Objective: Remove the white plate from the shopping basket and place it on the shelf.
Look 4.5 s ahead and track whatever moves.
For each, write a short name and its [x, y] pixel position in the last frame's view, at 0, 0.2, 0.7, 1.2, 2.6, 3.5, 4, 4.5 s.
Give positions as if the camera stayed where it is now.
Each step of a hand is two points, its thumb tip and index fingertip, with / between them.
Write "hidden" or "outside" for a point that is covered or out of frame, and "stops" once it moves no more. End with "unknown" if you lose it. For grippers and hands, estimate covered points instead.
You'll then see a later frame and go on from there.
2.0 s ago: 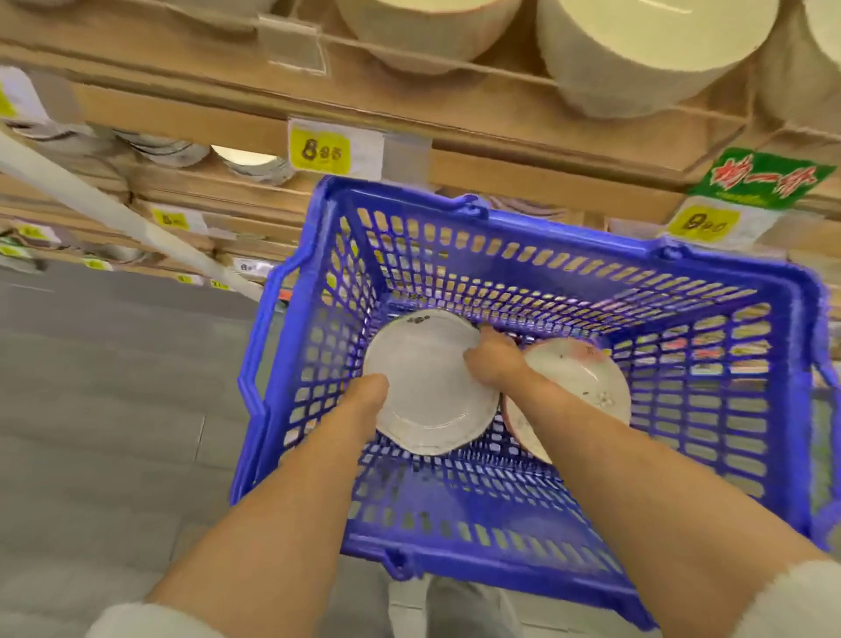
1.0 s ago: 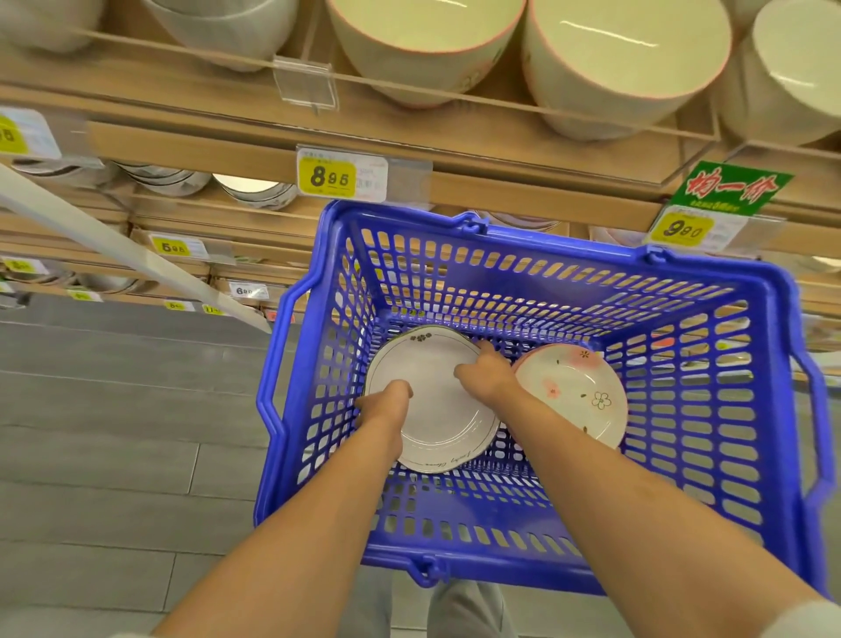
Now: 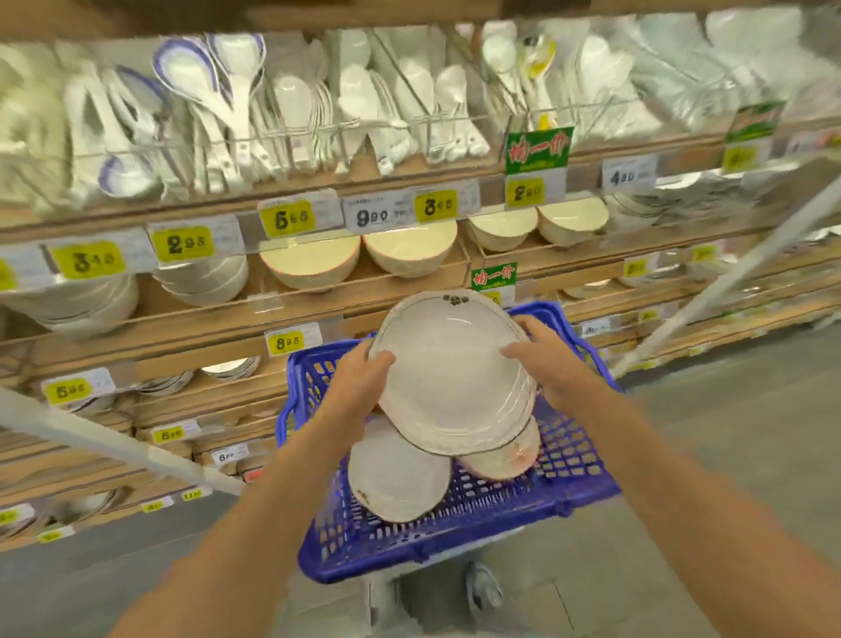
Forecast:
white plate with dark rim: [452, 372] [500, 348] [776, 265] outside outside outside outside hidden
left hand: [388, 355]/[400, 347] [447, 308]/[447, 312] [826, 191]/[814, 196] outside outside outside [684, 399]/[713, 364] outside
right hand: [502, 353]/[497, 330] [577, 332]/[569, 307] outside outside outside outside [705, 279]/[734, 301] [581, 450]/[583, 472]

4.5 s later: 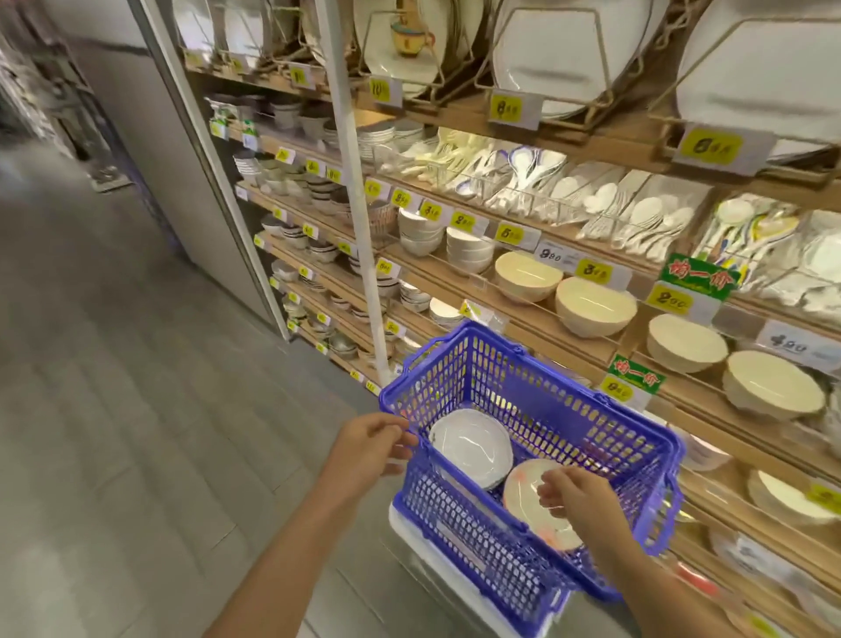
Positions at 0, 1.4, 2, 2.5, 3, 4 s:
white plate with dark rim: [470, 449] [470, 476] [472, 468] [492, 427] [502, 385] [660, 519]
left hand: [394, 431]/[411, 427] [439, 435]/[433, 443] [443, 430]/[434, 434] [457, 376]/[453, 375] [469, 313]/[472, 319] [630, 374]/[632, 387]
right hand: [552, 475]/[540, 485] [503, 443]/[509, 449] [508, 430]/[514, 438] [529, 396]/[528, 404] [547, 352]/[546, 359] [742, 545]/[740, 528]

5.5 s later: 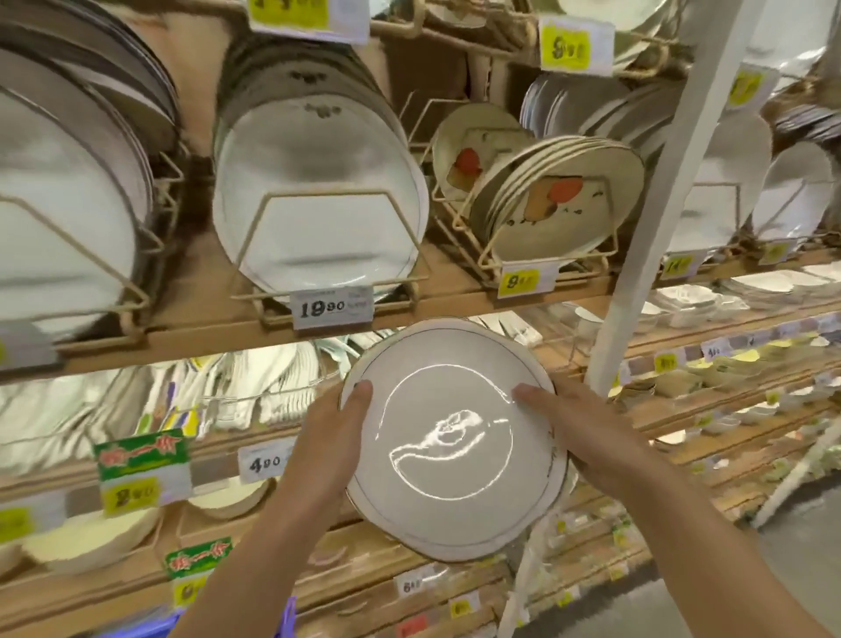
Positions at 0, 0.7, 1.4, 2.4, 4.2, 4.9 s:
white plate with dark rim: [453, 439] [393, 344] [391, 18] [326, 204] [263, 249] [263, 249]
left hand: [362, 374]/[378, 381] [369, 212]/[345, 249] outside [237, 166]/[213, 143] outside unknown
right hand: [515, 383]/[501, 384] [437, 250]/[415, 266] [481, 41]/[469, 70] [398, 149]/[393, 142] outside outside

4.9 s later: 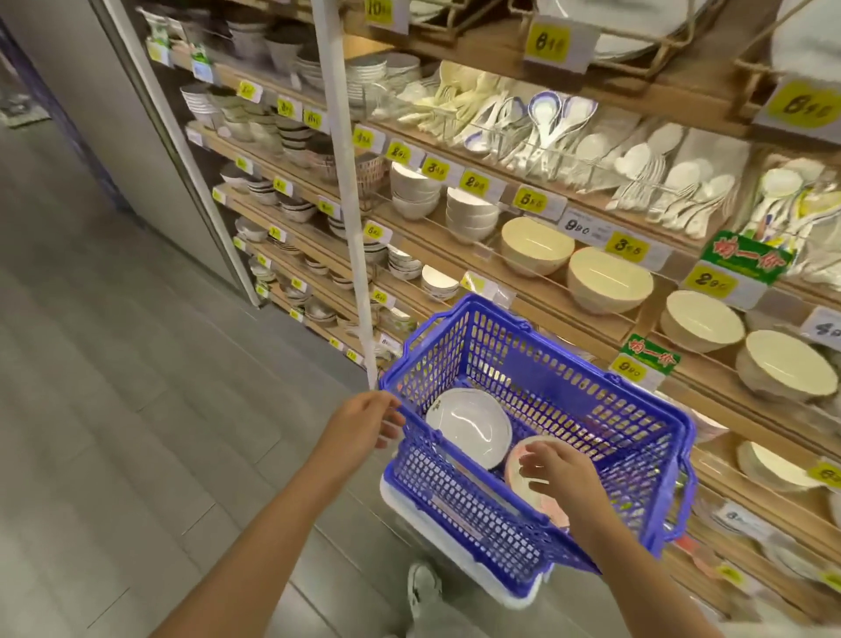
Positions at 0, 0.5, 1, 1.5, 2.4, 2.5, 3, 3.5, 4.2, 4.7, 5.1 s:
white plate with dark rim: [468, 429] [468, 429] [466, 433] [462, 445] [512, 365] [517, 358] [630, 453] outside outside outside outside
left hand: [381, 397]/[400, 408] [440, 361]/[447, 369] [446, 397]/[438, 403] [443, 419]/[432, 422] [488, 299]/[485, 315] [494, 287]/[491, 308] [629, 333]/[626, 362] outside outside outside outside
right hand: [537, 448]/[522, 454] [520, 432]/[512, 433] [505, 427]/[504, 428] [500, 435]/[513, 432] [565, 356]/[564, 340] [569, 350]/[575, 331] [738, 498]/[755, 467] outside outside outside unknown

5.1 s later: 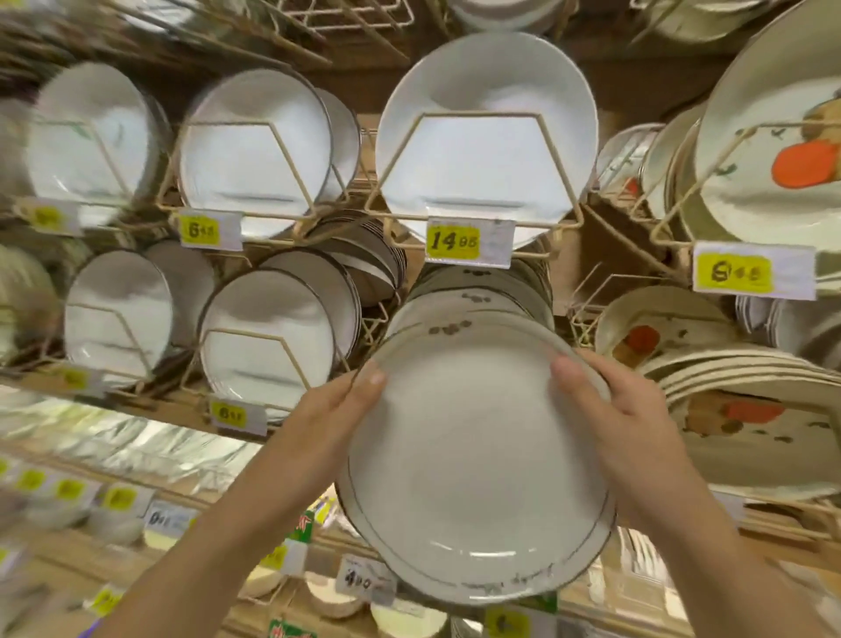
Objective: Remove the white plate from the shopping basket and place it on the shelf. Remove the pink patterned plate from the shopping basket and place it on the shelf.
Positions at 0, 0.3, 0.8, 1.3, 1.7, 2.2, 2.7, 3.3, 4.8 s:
white plate with dark rim: [476, 458] [508, 289] [478, 337] [472, 369] [472, 372] [473, 365] [478, 361] [478, 361] hidden
left hand: [394, 373]/[418, 368] [381, 277]/[415, 234] [388, 322]/[413, 292] [401, 326]/[396, 298] [389, 323]/[400, 308] [394, 335]/[386, 318] [335, 406]/[337, 373] outside outside
right hand: [554, 357]/[527, 357] [626, 257]/[602, 242] [565, 309]/[548, 295] [533, 325]/[536, 308] [559, 322]/[558, 316] [561, 329]/[545, 329] [527, 421]/[564, 386] outside outside

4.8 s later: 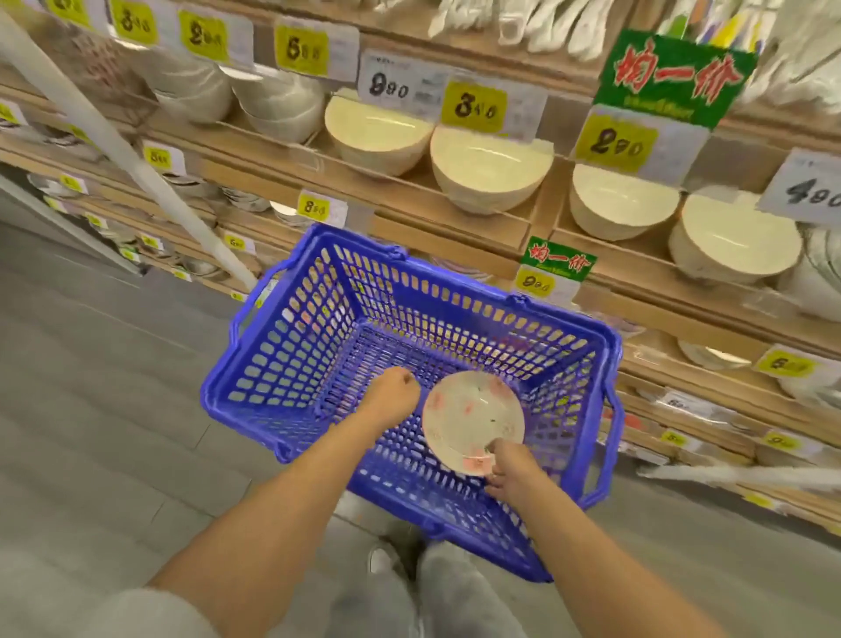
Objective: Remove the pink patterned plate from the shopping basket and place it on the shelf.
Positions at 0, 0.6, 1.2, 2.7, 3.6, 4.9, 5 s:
pink floral patterned plate: [473, 422] [472, 423] [472, 402] outside outside hidden outside
left hand: [409, 384]/[409, 398] [454, 400]/[440, 390] [439, 373]/[426, 359] outside outside unknown
right hand: [488, 452]/[490, 448] [485, 446]/[494, 447] [500, 430]/[505, 428] outside outside unknown

